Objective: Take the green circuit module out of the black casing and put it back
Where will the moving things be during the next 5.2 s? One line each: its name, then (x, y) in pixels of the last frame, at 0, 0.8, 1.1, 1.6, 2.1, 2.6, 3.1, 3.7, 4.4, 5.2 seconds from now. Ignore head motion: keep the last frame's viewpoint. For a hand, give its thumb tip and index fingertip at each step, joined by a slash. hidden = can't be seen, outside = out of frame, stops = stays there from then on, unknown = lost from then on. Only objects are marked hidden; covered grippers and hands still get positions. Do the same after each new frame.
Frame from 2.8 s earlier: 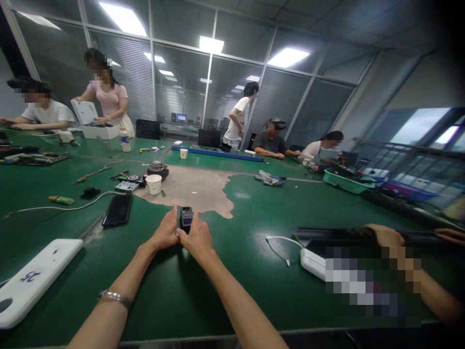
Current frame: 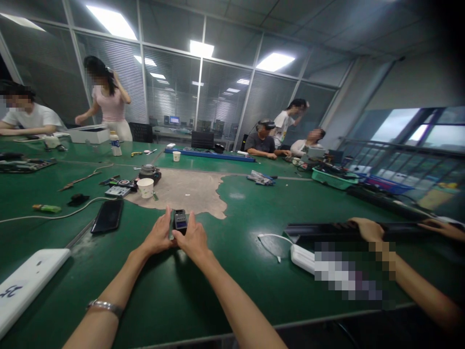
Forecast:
black casing: (180, 221) (211, 217) (210, 221) (211, 221) (187, 213) (180, 217) (180, 221) (204, 209) (214, 222) (204, 215)
right hand: (176, 232)/(192, 213) (210, 224)/(224, 210) (208, 229)/(223, 215) (208, 230)/(221, 216) (185, 220)/(199, 203) (177, 226)/(192, 208) (174, 232)/(190, 213) (201, 216)/(216, 203) (212, 230)/(226, 216) (204, 222)/(215, 208)

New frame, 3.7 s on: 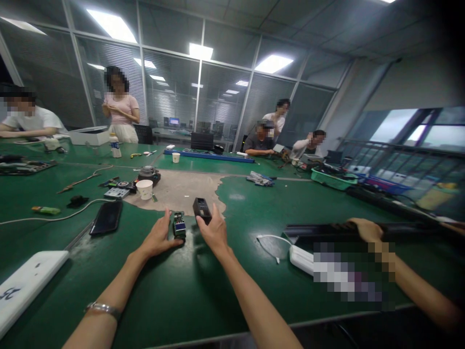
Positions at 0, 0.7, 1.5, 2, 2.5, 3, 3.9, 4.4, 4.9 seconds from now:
black casing: (202, 210) (213, 224) (202, 216) (181, 217) (180, 223) (180, 218) (211, 222) (211, 221) (183, 216)
right hand: (200, 218)/(214, 204) (210, 231)/(225, 217) (203, 223)/(213, 209) (178, 224)/(193, 207) (176, 236)/(189, 218) (177, 226)/(192, 210) (209, 233)/(222, 217) (209, 229)/(220, 213) (181, 224)/(195, 207)

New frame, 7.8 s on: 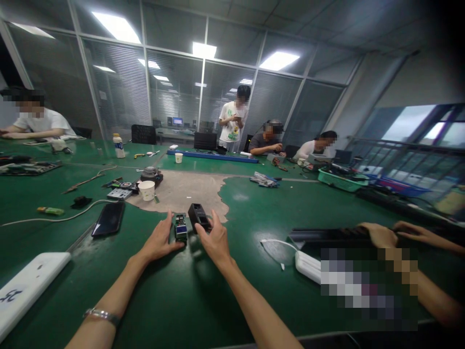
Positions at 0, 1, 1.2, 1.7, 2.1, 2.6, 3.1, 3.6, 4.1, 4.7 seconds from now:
black casing: (199, 217) (180, 225) (180, 224) (210, 221) (209, 227) (195, 218) (180, 221) (180, 225) (181, 223) (209, 226)
right hand: (200, 225)/(212, 209) (177, 235)/(191, 217) (178, 232)/(192, 215) (209, 226)/(222, 211) (207, 234)/(222, 218) (194, 225)/(208, 209) (177, 230)/(191, 212) (176, 236)/(190, 217) (179, 231)/(193, 214) (208, 234)/(221, 218)

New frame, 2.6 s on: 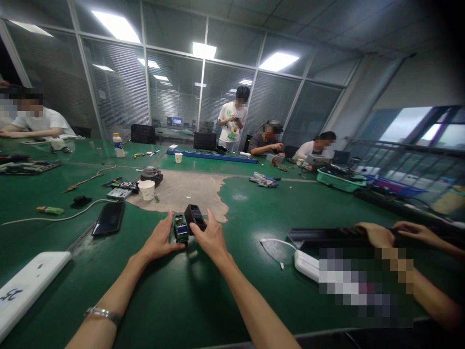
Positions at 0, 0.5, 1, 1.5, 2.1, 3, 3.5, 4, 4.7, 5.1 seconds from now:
black casing: (195, 217) (180, 220) (180, 225) (181, 222) (209, 226) (192, 217) (181, 221) (181, 225) (200, 214) (204, 226)
right hand: (194, 224)/(208, 208) (177, 229)/(191, 211) (177, 235)/(190, 216) (179, 230)/(193, 213) (208, 233)/(221, 217) (190, 224)/(206, 207) (178, 228)/(193, 208) (178, 236)/(193, 216) (199, 221)/(214, 206) (203, 235)/(216, 218)

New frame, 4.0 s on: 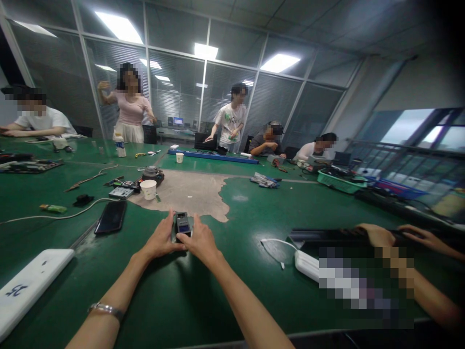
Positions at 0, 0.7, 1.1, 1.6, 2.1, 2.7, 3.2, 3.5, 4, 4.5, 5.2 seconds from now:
black casing: (183, 224) (202, 214) (206, 225) (205, 222) (185, 218) (182, 225) (185, 216) (206, 218) (206, 225) (207, 225) (187, 219)
right hand: (180, 234)/(195, 216) (201, 220)/(216, 205) (205, 234)/(218, 217) (203, 228)/(217, 213) (181, 224)/(196, 208) (182, 235)/(197, 216) (184, 222)/(200, 205) (205, 223)/(219, 210) (214, 223)/(222, 215) (202, 231)/(214, 219) (186, 224)/(199, 208)

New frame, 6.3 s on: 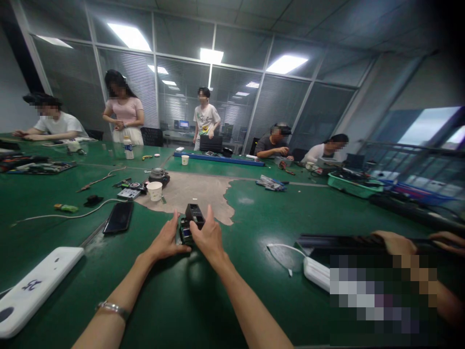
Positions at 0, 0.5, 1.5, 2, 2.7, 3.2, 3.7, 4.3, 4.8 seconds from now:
black casing: (195, 216) (210, 226) (202, 220) (186, 224) (186, 226) (204, 216) (211, 227) (211, 227) (191, 222)
right hand: (195, 223)/(211, 206) (209, 232)/(224, 217) (204, 224)/(219, 209) (184, 228)/(201, 211) (182, 237)/(199, 217) (201, 221)/(218, 207) (208, 232)/(224, 218) (208, 235)/(222, 220) (190, 230)/(205, 211)

